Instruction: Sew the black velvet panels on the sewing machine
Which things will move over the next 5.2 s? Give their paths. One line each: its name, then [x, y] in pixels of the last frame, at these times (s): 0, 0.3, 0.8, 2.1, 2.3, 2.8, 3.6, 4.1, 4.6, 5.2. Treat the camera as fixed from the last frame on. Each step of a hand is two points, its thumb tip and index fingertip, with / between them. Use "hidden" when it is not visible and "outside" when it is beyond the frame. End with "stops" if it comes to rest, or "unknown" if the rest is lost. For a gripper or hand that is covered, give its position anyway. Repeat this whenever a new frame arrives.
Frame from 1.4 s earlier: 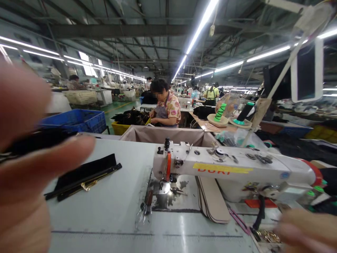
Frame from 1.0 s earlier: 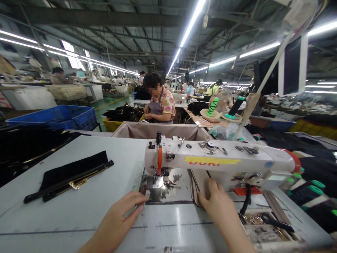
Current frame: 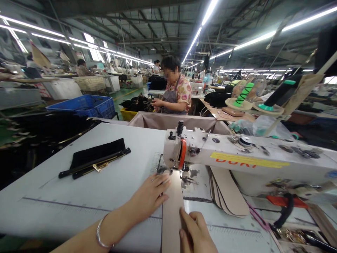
beige rounded panel: [173, 212] [171, 211] [172, 206] [170, 213] [173, 209] [172, 207] [174, 215] [179, 219] [178, 222] [177, 222]
black velvet zipper panel: [100, 156] [100, 156] [100, 156] [100, 156] [100, 156] [106, 135] [147, 214] [155, 212] [153, 214] [154, 218]
left hand: [168, 196]/[173, 183] [166, 194]/[172, 181] [147, 171]/[152, 165] [167, 192]/[171, 178] [158, 178]/[163, 172] [99, 151]/[107, 147] [159, 173]/[164, 174] [167, 178]/[169, 176] [169, 174]/[169, 174] [167, 188]/[171, 183]
right hand: [187, 230]/[181, 210] [184, 226]/[178, 206] [183, 215]/[176, 205] [173, 227]/[171, 201] [179, 199]/[171, 188] [181, 195]/[172, 183] [181, 195]/[172, 182] stops

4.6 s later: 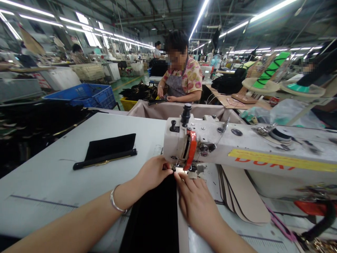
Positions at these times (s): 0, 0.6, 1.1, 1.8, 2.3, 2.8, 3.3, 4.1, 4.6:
beige rounded panel: [182, 219] [181, 219] [181, 218] [178, 196] [177, 176] [175, 171] [176, 170] [175, 171] hidden
black velvet zipper panel: [154, 214] [154, 219] [157, 216] [158, 181] [157, 162] [158, 148] [155, 147] [153, 150] [159, 121]
left hand: [172, 170]/[172, 170] [169, 186]/[174, 180] [169, 199]/[177, 190] [162, 226]/[176, 220] [165, 192]/[175, 191] [169, 171]/[175, 174] [168, 168]/[173, 172] unknown
right hand: [185, 193]/[176, 174] [185, 193]/[175, 176] [186, 192]/[176, 176] [185, 192]/[176, 177] [185, 193]/[176, 177] [183, 192]/[176, 175] [183, 191]/[176, 174] [179, 192]/[174, 178] [238, 199]/[243, 182]

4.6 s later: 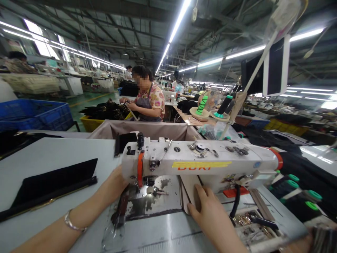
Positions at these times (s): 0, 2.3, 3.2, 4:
full black thread cone: hidden [283, 214] [230, 229] hidden
left hand: [134, 176]/[138, 174] [235, 241]/[229, 207] [199, 185]/[197, 193] [201, 214]/[199, 215]
right hand: [194, 203]/[197, 187] outside/[322, 201] outside/[264, 248] unknown

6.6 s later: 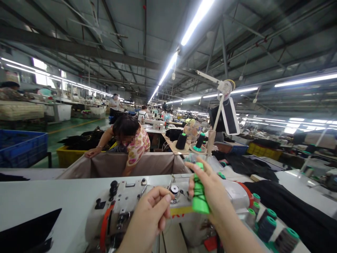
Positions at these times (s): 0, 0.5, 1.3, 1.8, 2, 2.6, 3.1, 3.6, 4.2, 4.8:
nearly empty green spool: [200, 188] outside outside outside outside outside outside stops
purple thread snips: hidden outside outside hidden hidden hidden [180, 235] [178, 242] [176, 252] [181, 207]
left hand: [175, 193]/[174, 201] [178, 197]/[180, 201] [172, 194]/[172, 196] [166, 196]/[167, 195] [170, 200]/[170, 199] [169, 191]/[171, 193] [173, 192]/[174, 193] [169, 188]/[170, 190] [163, 180]/[166, 196] [165, 183]/[167, 181]
right hand: [195, 161]/[197, 154] outside outside outside unknown

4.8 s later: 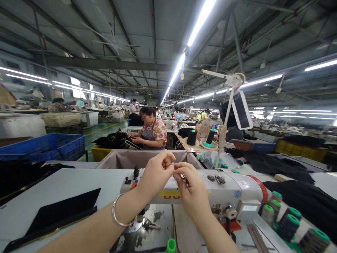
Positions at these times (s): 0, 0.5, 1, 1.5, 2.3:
purple thread snips: [185, 182] [197, 172] [189, 184] [207, 189] [205, 237]
left hand: [174, 167]/[175, 165] [175, 169]/[176, 172] [177, 172]/[178, 174] [181, 169]/[179, 176] [168, 193]/[165, 173]
right hand: [180, 179]/[175, 178] [187, 167]/[182, 167] [182, 177]/[177, 174] [192, 183]/[189, 186] [193, 230]/[191, 239]

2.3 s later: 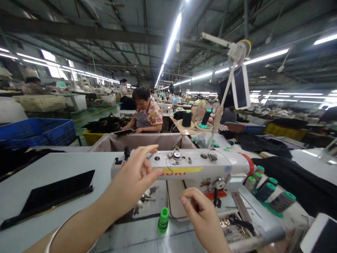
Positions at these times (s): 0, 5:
left hand: [160, 170]/[157, 152] [73, 205]/[84, 212]
right hand: [185, 200]/[183, 206] outside

